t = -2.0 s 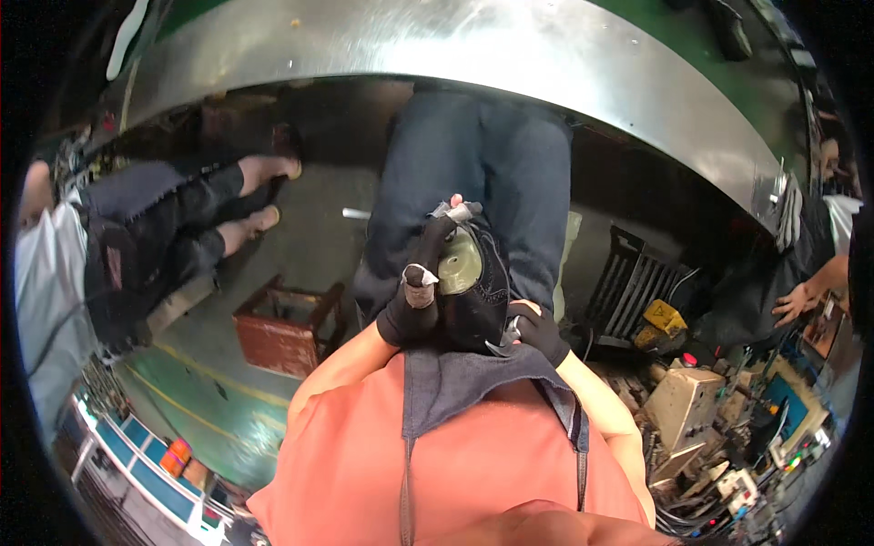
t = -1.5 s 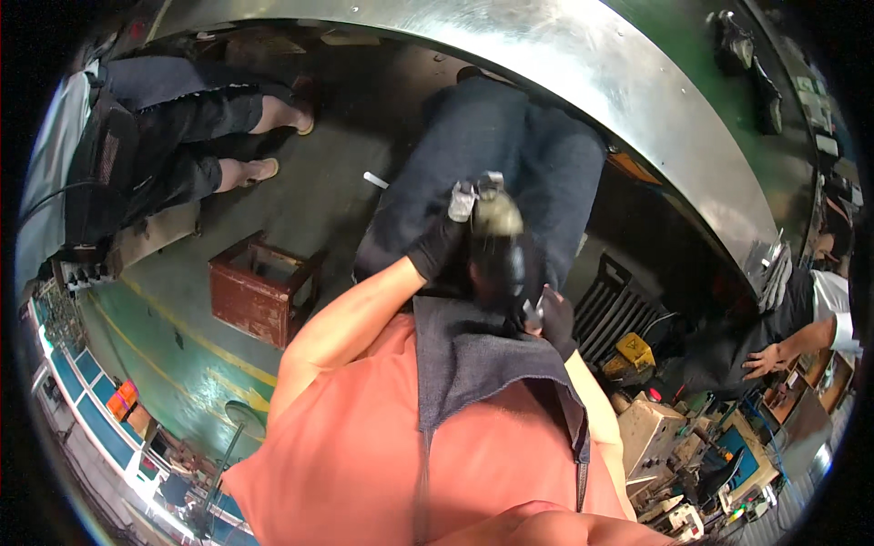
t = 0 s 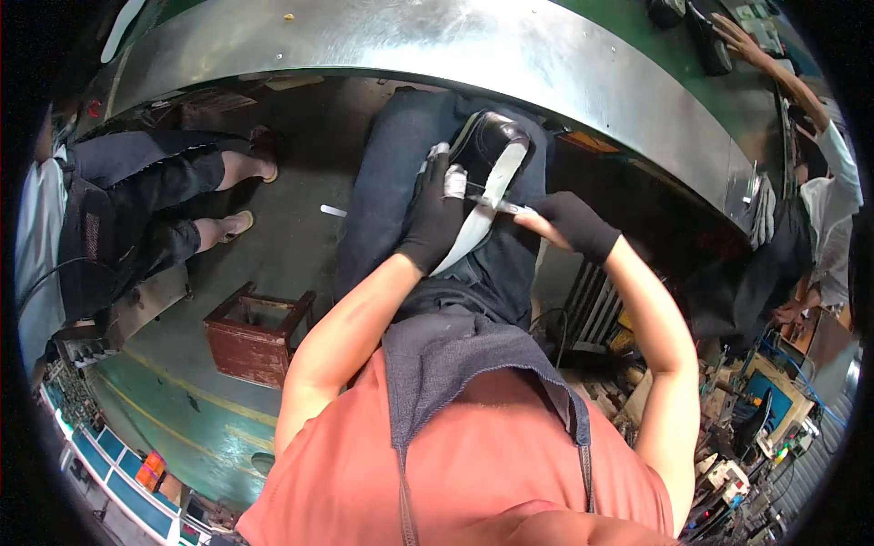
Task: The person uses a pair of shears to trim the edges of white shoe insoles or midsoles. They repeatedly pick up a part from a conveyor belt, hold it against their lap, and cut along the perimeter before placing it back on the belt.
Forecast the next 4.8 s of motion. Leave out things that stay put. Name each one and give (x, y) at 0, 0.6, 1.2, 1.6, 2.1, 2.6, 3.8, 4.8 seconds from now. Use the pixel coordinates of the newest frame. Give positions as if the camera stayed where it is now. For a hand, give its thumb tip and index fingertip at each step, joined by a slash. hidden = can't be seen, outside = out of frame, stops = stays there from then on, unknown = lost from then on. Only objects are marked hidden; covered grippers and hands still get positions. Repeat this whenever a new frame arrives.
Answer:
metal lasting pliers: (505, 206) (496, 230) (498, 246) (487, 250) (563, 269) (488, 241) (439, 274) (520, 208)
black shoe with white insole: (481, 184) (491, 188) (495, 186) (491, 188) (426, 206) (504, 186) (465, 174) (484, 175)
left hand: (468, 192)/(445, 153) (478, 256)/(440, 193) (468, 236)/(442, 203) (473, 274)/(447, 208) (438, 169)/(415, 114) (479, 247)/(448, 189) (434, 193)/(430, 166) (472, 188)/(457, 156)
right hand: (520, 223)/(536, 226) (506, 253)/(511, 252) (508, 276)/(520, 279) (493, 269)/(505, 266) (556, 291)/(553, 304) (508, 257)/(529, 256) (464, 283)/(479, 264) (541, 226)/(560, 224)

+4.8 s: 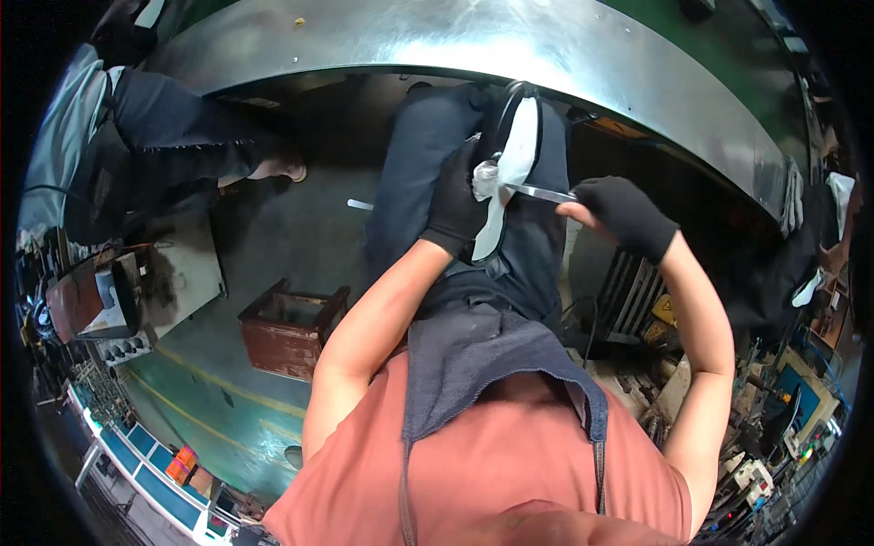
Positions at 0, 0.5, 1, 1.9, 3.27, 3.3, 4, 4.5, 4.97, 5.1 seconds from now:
metal lasting pliers: (544, 194) (507, 222) (562, 234) (502, 210) (572, 180) (571, 179) (582, 190) (584, 193) (577, 181) (580, 179)
black shoe with white insole: (508, 164) (504, 163) (509, 169) (501, 164) outside stops
black shoe with white insole: hidden hidden hidden hidden outside outside outside outside outside (398, 48)
left hand: (495, 176)/(479, 146) (505, 216)/(482, 153) (496, 165)/(494, 150) (500, 232)/(499, 175) (464, 171)/(470, 153) (453, 174)/(460, 157) outside outside outside (380, 65)/(378, 13)
right hand: (566, 212)/(586, 209) (521, 247)/(543, 227) (570, 256)/(581, 263) (520, 230)/(535, 221) (580, 192)/(544, 212) (579, 190)/(544, 211) (588, 196)/(552, 215) (589, 196)/(553, 209) (587, 188)/(546, 207) (591, 186)/(549, 203)

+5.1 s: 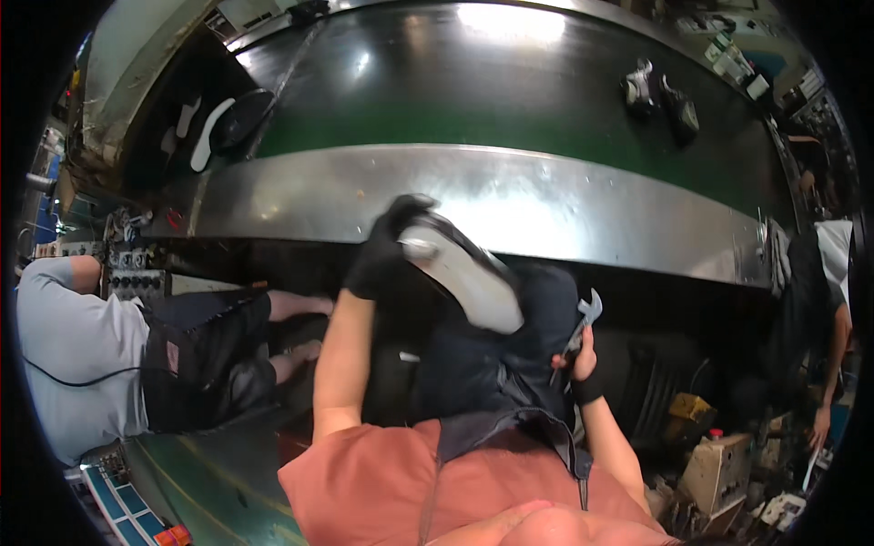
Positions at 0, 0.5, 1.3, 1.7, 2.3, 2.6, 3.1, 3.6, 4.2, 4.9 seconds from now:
metal lasting pliers: (584, 321) (535, 355) (518, 329) (532, 334) hidden hidden hidden hidden (547, 336) (563, 349)
black shoe with white insole: (462, 273) (525, 345) (518, 352) (524, 352) (509, 408) (511, 406) (510, 412) (514, 387) (521, 353) (523, 337)
left hand: (434, 255)/(430, 208) (529, 281)/(531, 281) (503, 283)/(519, 287) (512, 281)/(530, 289) (486, 402)/(522, 396) (493, 382)/(516, 390) (483, 394)/(515, 378) (469, 337)/(495, 326) (524, 361)/(491, 325) (519, 323)/(491, 298)
right hand: (593, 326)/(561, 345) (545, 372)/(526, 386) (525, 347)/(509, 356) (537, 344)/(522, 365) (545, 449)/(547, 434) (543, 451)/(540, 435) (540, 446)/(540, 429) (539, 421)/(542, 412) (555, 346)/(553, 358) (574, 350)/(594, 365)

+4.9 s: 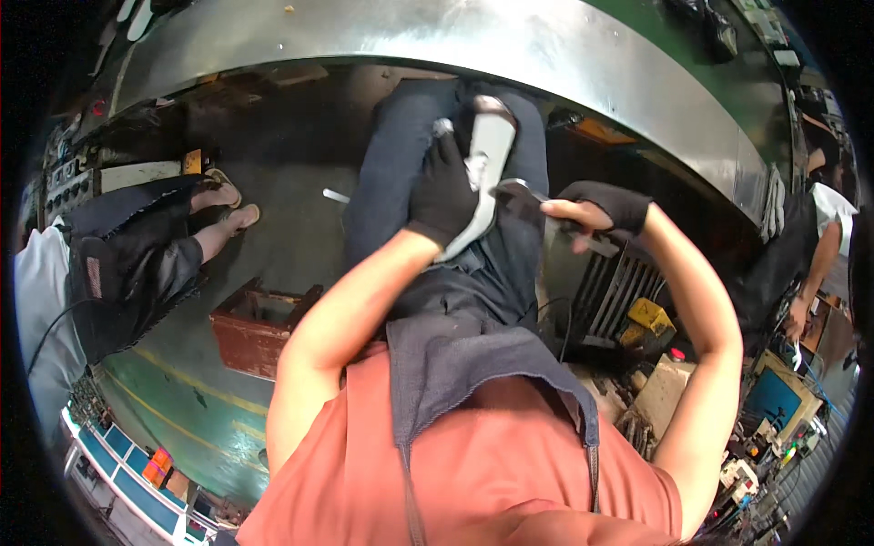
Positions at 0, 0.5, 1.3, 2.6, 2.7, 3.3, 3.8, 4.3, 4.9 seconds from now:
metal lasting pliers: (533, 205) (518, 217) (482, 239) (547, 243) (543, 236) (490, 219) (423, 314) (504, 198) (511, 183)
black shoe with white insole: (482, 171) (489, 189) (505, 179) (481, 173) (479, 180) (479, 170) (470, 168) (476, 167) (488, 167)
left hand: (477, 162)/(442, 127) (465, 261)/(427, 214) (476, 263)/(438, 200) (464, 197)/(441, 155) (465, 219)/(445, 179) (443, 190)/(434, 164) (450, 185)/(450, 162) (428, 152)/(457, 155) (477, 169)/(459, 139)
right hand: (547, 208)/(569, 234) (531, 235)/(549, 241) (498, 262)/(514, 259) (553, 263)/(546, 281) (552, 258)/(552, 275) (513, 232)/(535, 215) (464, 293)/(479, 277) (524, 217)/(538, 229) (528, 202)/(548, 199)

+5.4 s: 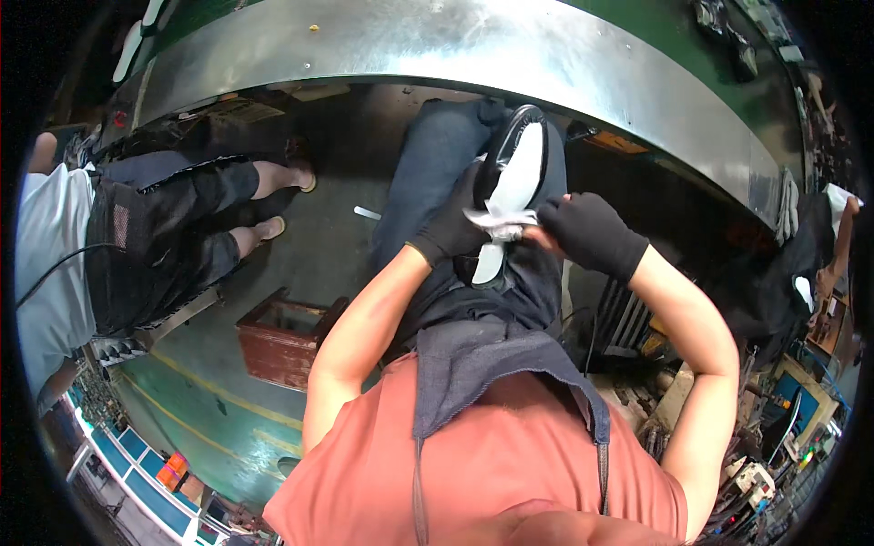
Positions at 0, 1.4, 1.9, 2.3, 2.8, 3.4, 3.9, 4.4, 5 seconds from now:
metal lasting pliers: (508, 218) (559, 228) (557, 227) (554, 224) (552, 221) (556, 220) (565, 222) (569, 221) (572, 219)
black shoe with white insole: (511, 188) (494, 177) (690, 4) stops
left hand: (514, 231)/(497, 162) (513, 184)/(503, 150) (633, 129)/(636, 127) (474, 230)/(466, 246) (468, 187)/(485, 222) (467, 201)/(487, 226) (478, 203)/(497, 225) (489, 197)/(504, 226) (461, 168)/(488, 218)
right hand: (526, 251)/(550, 232) (563, 242)/(533, 263) (560, 241)/(547, 228) (561, 237)/(534, 244) (558, 236)/(528, 255) (563, 230)/(538, 252) (571, 232)/(539, 256) (577, 231)/(540, 253) (580, 228)/(541, 243)

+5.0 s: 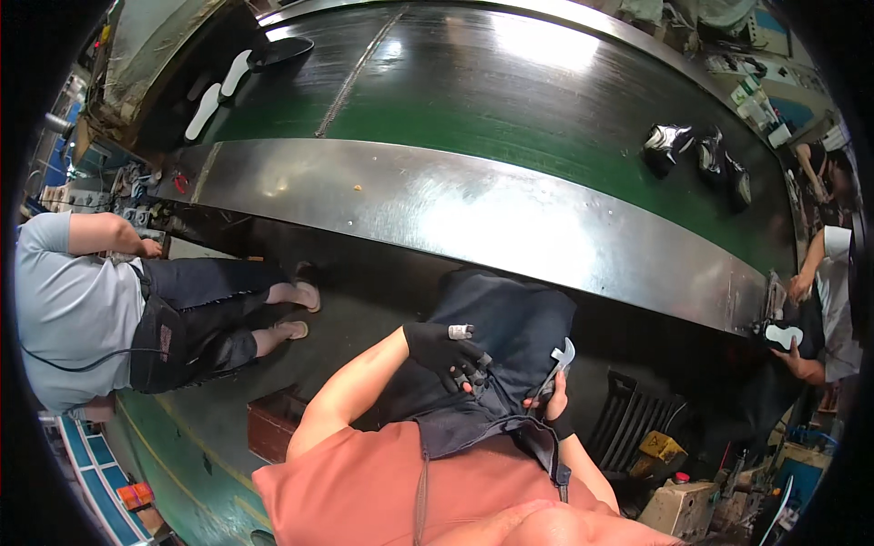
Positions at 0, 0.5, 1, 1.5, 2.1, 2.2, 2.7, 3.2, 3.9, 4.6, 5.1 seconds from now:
metal lasting pliers: (560, 364) (561, 365) (564, 370) (564, 367) (510, 317) (511, 318) (519, 321) (564, 360) (563, 361) (567, 352) (518, 355)
black shoe with white insole: hidden hidden hidden (421, 147) (421, 147) (421, 147) (421, 147) (421, 147) (452, 86) (477, 287) (511, 376)
left hand: (470, 328)/(488, 366) (427, 241)/(509, 236) (403, 279)/(517, 263) (421, 300)/(504, 337) (485, 345)/(533, 387) (486, 344)/(534, 389) (494, 336)/(533, 402) (490, 305)/(491, 308) (439, 128)/(419, 101) (415, 261)/(406, 220) (507, 279)/(516, 288)
right hand: (565, 372)/(533, 383) (568, 372)/(539, 382) (569, 376)/(539, 387) (566, 375)/(539, 381) (485, 363)/(494, 366) (486, 367)/(495, 367) (487, 387)/(500, 369) (557, 368)/(541, 389) (560, 370)/(539, 377) (560, 362)/(539, 370) (527, 375)/(505, 382)

